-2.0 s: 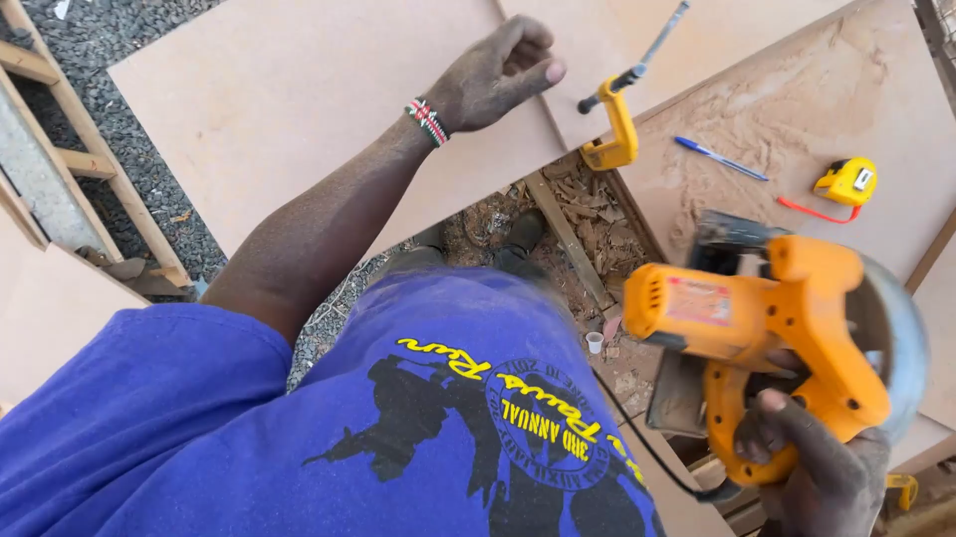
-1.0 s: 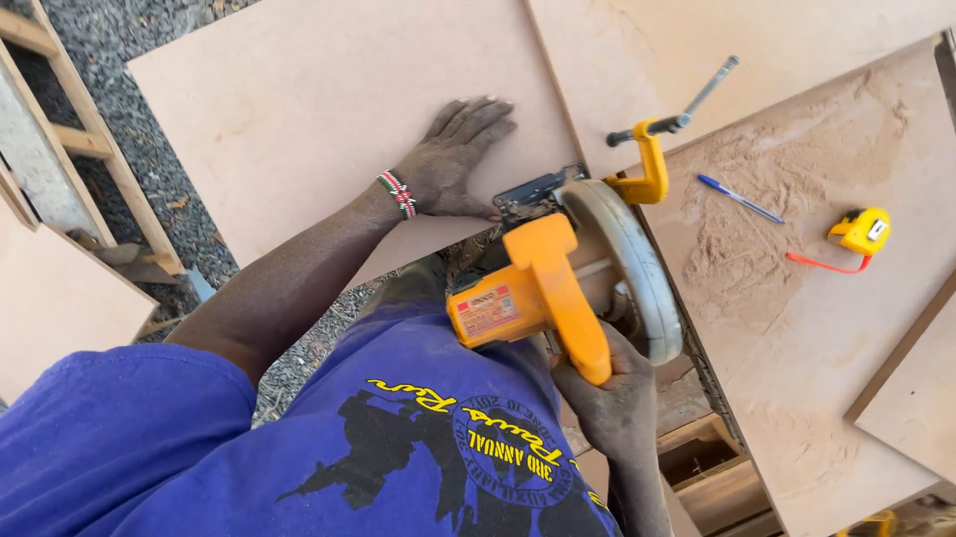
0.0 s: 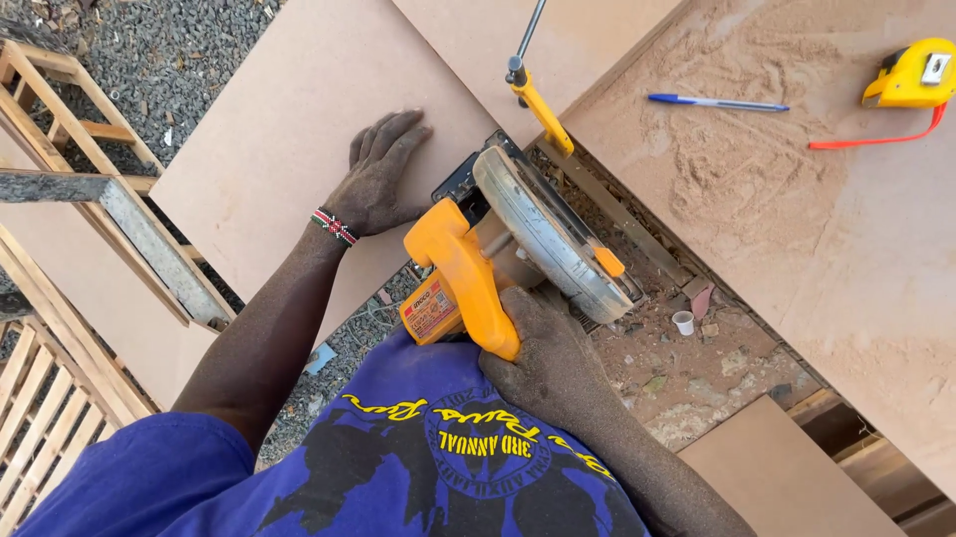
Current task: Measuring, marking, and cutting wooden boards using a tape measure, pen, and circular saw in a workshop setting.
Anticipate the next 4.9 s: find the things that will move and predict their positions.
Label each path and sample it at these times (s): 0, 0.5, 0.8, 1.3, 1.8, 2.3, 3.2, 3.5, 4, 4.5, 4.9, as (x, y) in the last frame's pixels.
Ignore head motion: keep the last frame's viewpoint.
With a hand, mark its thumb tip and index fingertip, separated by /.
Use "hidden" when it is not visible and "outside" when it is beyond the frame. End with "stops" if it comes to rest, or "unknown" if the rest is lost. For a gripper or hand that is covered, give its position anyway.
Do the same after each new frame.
orange circular saw: (505, 254) (503, 257) (496, 251) (488, 246) (479, 236) (464, 221) (414, 167) (390, 140) (363, 100) (351, 82) (334, 59)
left hand: (441, 209)/(431, 129) (395, 162)/(363, 80) (258, 58)/(233, 70) (268, 76)/(246, 108) (267, 79)/(249, 107) (271, 79)/(250, 108) (311, 110)/(250, 68) (313, 110)/(249, 76) (316, 111)/(261, 98) (305, 98)/(264, 98) (296, 84)/(272, 99)
right hand: (489, 348)/(505, 319) (496, 351)/(502, 332) (496, 354)/(497, 336) (467, 332)/(475, 314) (456, 333)/(464, 300) (452, 321)/(458, 294) (406, 248)/(403, 210) (382, 215)/(381, 195) (334, 189)/(341, 150) (295, 156)/(324, 110) (272, 125)/(305, 87)

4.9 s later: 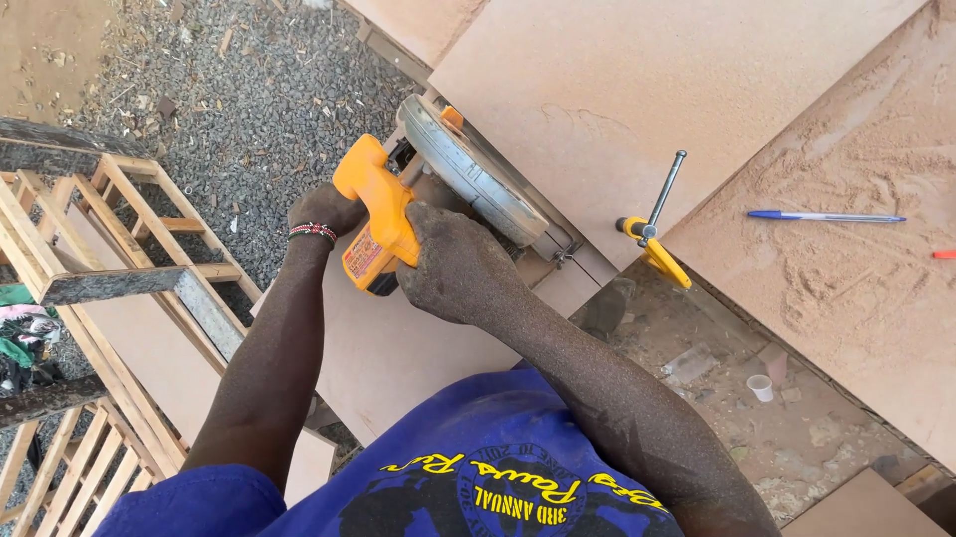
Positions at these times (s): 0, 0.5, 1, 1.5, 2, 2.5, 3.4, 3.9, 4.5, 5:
orange circular saw: (436, 197) (408, 172) (378, 139) (343, 125) (282, 204) outside outside hidden hidden hidden
small square wooden board: (411, 328) (395, 314) (395, 304) (372, 305) (371, 323) (382, 432) (415, 487) (384, 510) (332, 533) outside
left hand: (376, 197)/(351, 208) (369, 169)/(351, 202) (359, 189)/(359, 191) (372, 186)/(358, 183) (340, 211)/(335, 208) (270, 225)/(260, 242) (339, 366)/(342, 377) (366, 353)/(367, 359) (304, 419)/(326, 422) (246, 466)/(261, 460)
right hand: (383, 265)/(406, 221) (368, 226)/(387, 194) (360, 187)/(361, 157) (329, 162)/(329, 134) (266, 234)/(290, 205) outside outside unknown

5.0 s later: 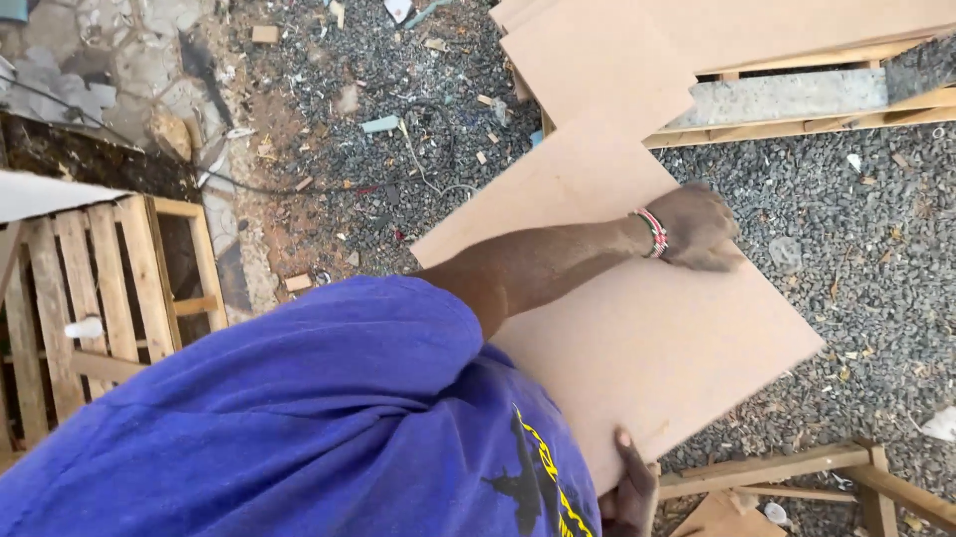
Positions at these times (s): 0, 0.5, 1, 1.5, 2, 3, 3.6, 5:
small square wooden board: (620, 306) (586, 253) (637, 74) (643, 40) (629, 46) (627, 71) (612, 35) (650, 168)
left hand: (740, 270)/(713, 242) (669, 217)/(674, 183) (566, 86)/(548, 94) (522, 30)/(512, 19) (544, 39)/(532, 8) (564, 84)/(573, 52) (532, 105)/(535, 84) (626, 522)/(638, 509)
right hand: (619, 430)/(615, 447) (622, 362)/(607, 352) (628, 110)/(650, 110) (644, 80)/(659, 86) (640, 124)/(641, 130) (633, 166)/(646, 183) (599, 88)/(601, 107) outside

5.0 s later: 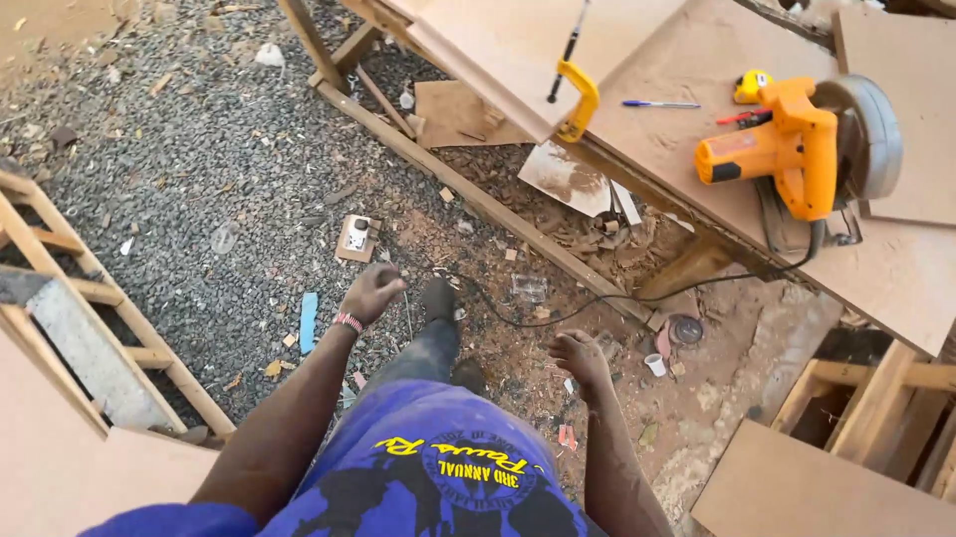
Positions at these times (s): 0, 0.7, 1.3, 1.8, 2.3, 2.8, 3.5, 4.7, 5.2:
yellow C-clamp: (580, 95) (578, 86) (573, 83) (573, 80) outside (940, 136) (932, 58) stops
large rectangular wooden board: (545, 37) (545, 37) (545, 37) (545, 37) (545, 37) (545, 37) outside outside outside
rectangular wooden board: (478, 82) (478, 82) (478, 82) (478, 82) (478, 82) (454, 86) (478, 97) (495, 20) (485, 53)
left hand: (413, 281)/(406, 271) (582, 74)/(563, 44) (597, 33)/(564, 39) (595, 13)/(567, 5) (573, 53)/(555, 60) (486, 108)/(449, 118) (495, 116)/(499, 122) (425, 133)/(437, 150) (412, 145)/(423, 163)
right hand: (556, 333)/(554, 332) (565, 78)/(572, 95) (552, 98)/(549, 107) (566, 89)/(564, 113) outside (886, 138)/(900, 150) (576, 74)/(576, 44) outside outside

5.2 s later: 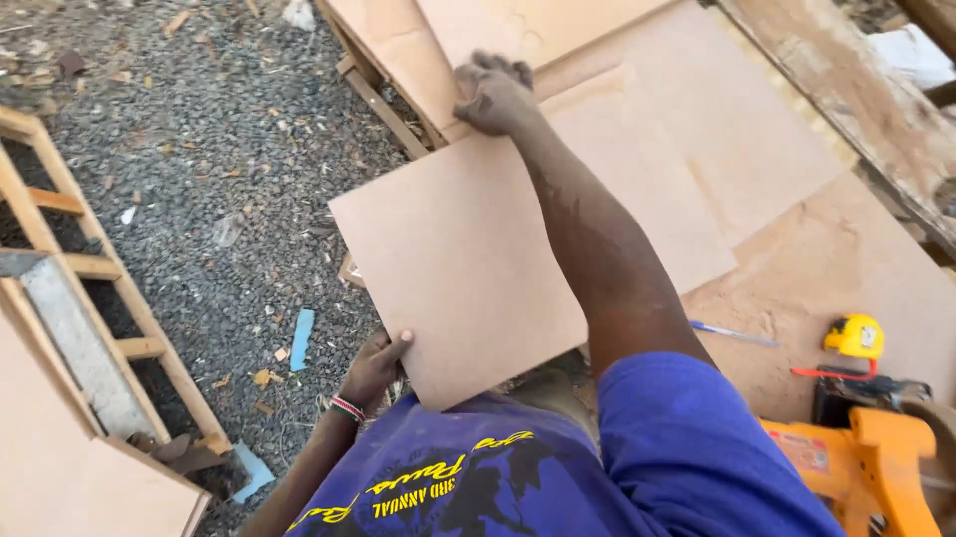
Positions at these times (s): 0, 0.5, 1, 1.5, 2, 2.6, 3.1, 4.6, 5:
large rectangular wooden board: (530, 27) (510, 76) stops
rectangular wooden board: (523, 239) (583, 190) (616, 180) stops
yellow tape measure: (854, 337) (854, 337) (764, 292) (683, 407) (649, 381) (474, 378) (476, 380) (486, 389) (488, 389)
left hand: (413, 331)/(426, 328) (484, 275)/(465, 297) (648, 309)/(628, 265) (696, 374)/(691, 348) (666, 359)/(652, 344) (497, 335)/(482, 344) (490, 336)/(503, 324) (512, 333)/(508, 344) (513, 334)/(516, 347)
right hand: (457, 105)/(465, 63) (807, 304)/(841, 288) (739, 317)/(741, 265) (688, 389)/(666, 360) (688, 335)/(686, 322) (810, 160)/(803, 152) (817, 161)/(809, 156) (798, 205)/(823, 173) (743, 328)/(750, 319)

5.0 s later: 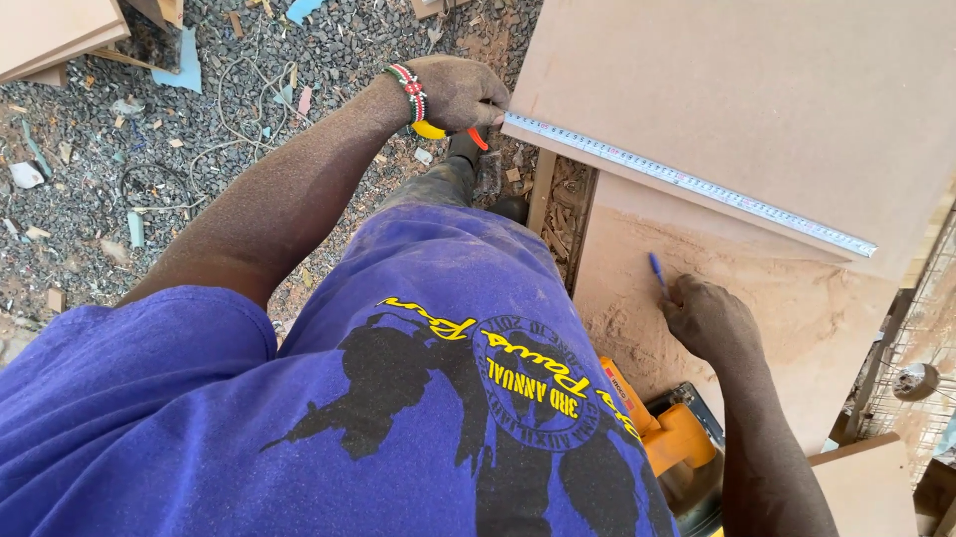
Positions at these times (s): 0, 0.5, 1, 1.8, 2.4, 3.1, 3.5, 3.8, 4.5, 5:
yellow tape measure: (432, 127) (440, 122) (450, 124) (449, 125) (444, 119) outside outside outside outside outside
blue ballpoint pen: (660, 277) (596, 156) (596, 155) (597, 153) (603, 152) (626, 132) (629, 131) (649, 65) outside outside
left hand: (499, 114)/(489, 132) (506, 109)/(492, 127) (510, 110)/(493, 124) (510, 115)/(497, 126) (510, 114)/(499, 129) outside outside outside outside outside
right hand: (666, 302)/(677, 303) (571, 143)/(558, 132) (561, 135)/(557, 131) (560, 135)/(554, 133) (563, 140)/(556, 138) (581, 110)/(577, 114) (583, 114)/(582, 113) (604, 36)/(603, 40) outside outside

